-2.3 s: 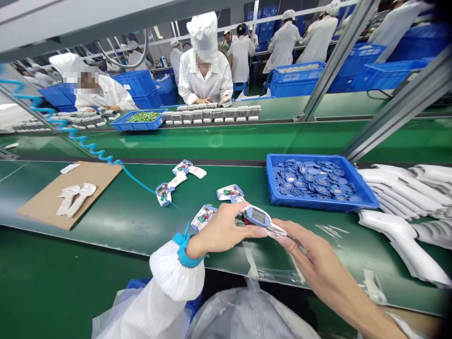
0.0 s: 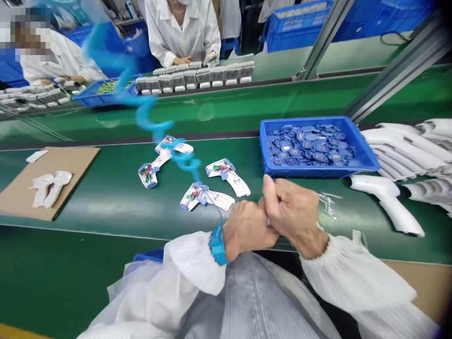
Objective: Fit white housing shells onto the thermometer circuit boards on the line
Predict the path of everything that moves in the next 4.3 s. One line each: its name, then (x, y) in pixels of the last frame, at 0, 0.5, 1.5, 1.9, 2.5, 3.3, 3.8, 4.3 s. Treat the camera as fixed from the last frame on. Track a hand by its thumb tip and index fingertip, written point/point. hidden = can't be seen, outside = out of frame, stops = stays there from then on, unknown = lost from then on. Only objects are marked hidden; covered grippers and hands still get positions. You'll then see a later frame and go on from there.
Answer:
thermometer half with circuit board: hidden hidden hidden (275, 180) (275, 199) (274, 221) (268, 223) hidden
white housing shell: (274, 214) (265, 211) (249, 212) (273, 185) (283, 186) (293, 227) (278, 228) (254, 90)
blue battery cap: hidden hidden (294, 133) (292, 179) (300, 210) (310, 251) hidden hidden
left hand: (278, 226)/(275, 217) (279, 222)/(262, 213) (260, 193)/(257, 198) (280, 192)/(275, 181) (275, 197)/(279, 196) (265, 192)/(260, 210) (265, 197)/(251, 208) (165, 93)/(161, 99)
right hand: (266, 181)/(278, 210) (263, 165)/(269, 192) (295, 133)/(287, 131) (292, 178)/(279, 172) (288, 190)/(275, 184) (283, 220)/(286, 244) (279, 225)/(274, 228) (234, 180)/(236, 180)

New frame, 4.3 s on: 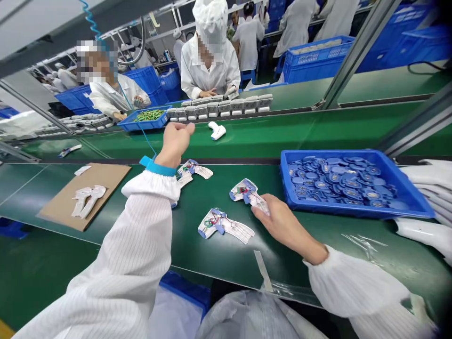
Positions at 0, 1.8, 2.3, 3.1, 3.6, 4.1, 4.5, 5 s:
thermometer half with circuit board: (249, 195) (293, 243) (311, 239) (318, 248) (323, 253) (287, 214) (294, 221) (296, 234)
white housing shell: (427, 235) hidden (296, 247) (291, 252) (322, 260) (282, 225) (290, 231) (309, 251)
blue battery cap: hidden hidden hidden hidden hidden (312, 212) (306, 223) hidden
left hand: (195, 124)/(191, 128) (300, 230)/(296, 244) (317, 264)/(304, 238) (307, 263)/(292, 246) (297, 253)/(296, 253) (296, 232)/(283, 229) (300, 240)/(291, 227) (308, 244)/(294, 242)

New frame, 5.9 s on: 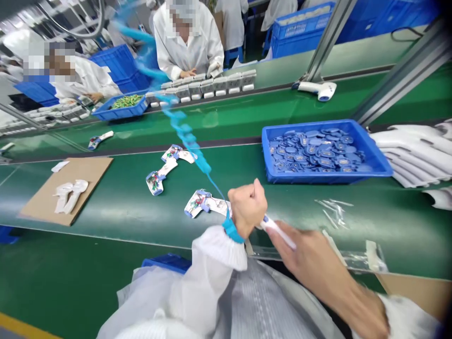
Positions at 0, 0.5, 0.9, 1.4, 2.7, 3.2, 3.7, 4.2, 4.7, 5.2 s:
thermometer half with circuit board: (272, 222) (273, 212) (270, 209) hidden hidden hidden hidden hidden hidden hidden
white housing shell: (277, 232) (278, 227) (269, 219) (221, 113) stops
thermometer half with circuit board: (206, 203) (206, 203) (206, 203) (210, 204) (263, 206) (274, 208) (251, 209) (260, 209) (268, 214) (268, 215)
white housing shell: hidden hidden hidden hidden hidden hidden (286, 215) (262, 224) (266, 230) (268, 242)
left hand: (257, 183)/(250, 207) (261, 166)/(262, 189) (258, 206)/(257, 201) (188, 136)/(182, 133) (261, 203)/(259, 204) (265, 202)/(264, 205) (256, 191)/(267, 206) (269, 226)/(262, 209) (254, 228)/(253, 202) (248, 228)/(247, 200)
right hand: (272, 231)/(269, 234) (271, 219)/(277, 223) (282, 215)/(284, 211) (224, 211)/(227, 206) unknown

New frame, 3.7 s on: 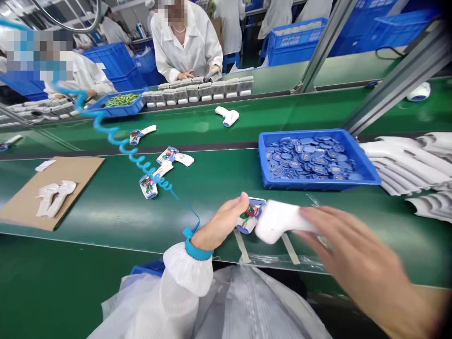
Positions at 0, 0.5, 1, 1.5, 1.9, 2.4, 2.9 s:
thermometer half with circuit board: (251, 216) (261, 215) (268, 221) (267, 222) (266, 222) (258, 226) (243, 208)
white housing shell: (284, 220) (258, 229) (263, 235) (266, 248) (268, 244) (248, 234) (249, 229)
left hand: (254, 195)/(264, 210) (267, 232)/(260, 214) (251, 233)/(250, 207) (245, 233)/(245, 204) (250, 233)/(250, 205) (262, 248)/(250, 232) (247, 226)/(237, 205)
right hand: (296, 229)/(292, 216) (259, 237)/(261, 233) (261, 244)/(259, 240) (274, 228)/(269, 247) (269, 237)/(256, 233) (265, 239)/(257, 230) (253, 216)/(254, 239)

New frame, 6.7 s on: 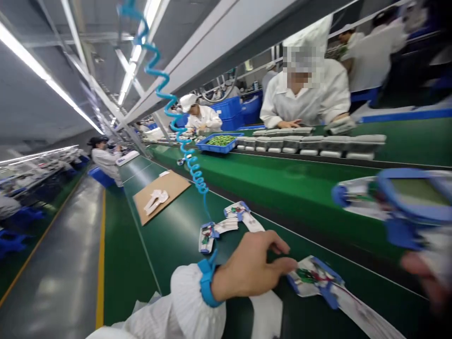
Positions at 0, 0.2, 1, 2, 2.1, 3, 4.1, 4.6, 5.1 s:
thermometer half with circuit board: hidden hidden (289, 240) outside outside outside hidden hidden hidden
thermometer half with circuit board: (328, 287) (338, 329) stops
left hand: (294, 262)/(284, 254) (282, 237)/(277, 229) (294, 267)/(270, 222) outside outside outside unknown

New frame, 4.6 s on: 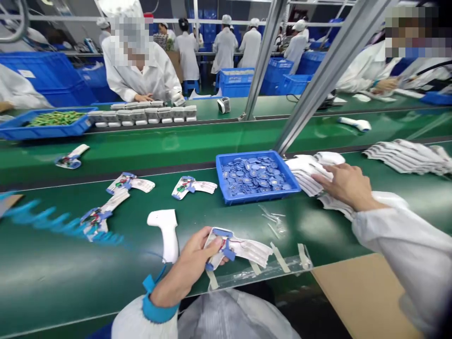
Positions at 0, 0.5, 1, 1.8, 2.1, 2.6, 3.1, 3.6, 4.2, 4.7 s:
thermometer half with circuit board: (234, 248) (227, 241) (238, 240) hidden hidden hidden (222, 219) hidden hidden hidden
white housing shell: (318, 169) (257, 220) (233, 250) (223, 247) (224, 240) (228, 236) (229, 222) (208, 226) (210, 205) (225, 218)
blue battery cap: hidden hidden hidden hidden hidden hidden hidden hidden (253, 170) (239, 199)
left hand: (229, 235)/(226, 241) (216, 219)/(227, 234) (237, 260)/(231, 236) (237, 257)/(236, 254) (235, 248)/(234, 237) (239, 245)/(227, 239) (218, 235)/(214, 227) (215, 212)/(217, 216) (218, 197)/(211, 201) (234, 207)/(229, 217)
right hand: (312, 171)/(320, 171) (268, 236)/(266, 223) (236, 261)/(236, 255) (210, 217)/(227, 238) (219, 207)/(232, 230) (228, 197)/(231, 216) unknown

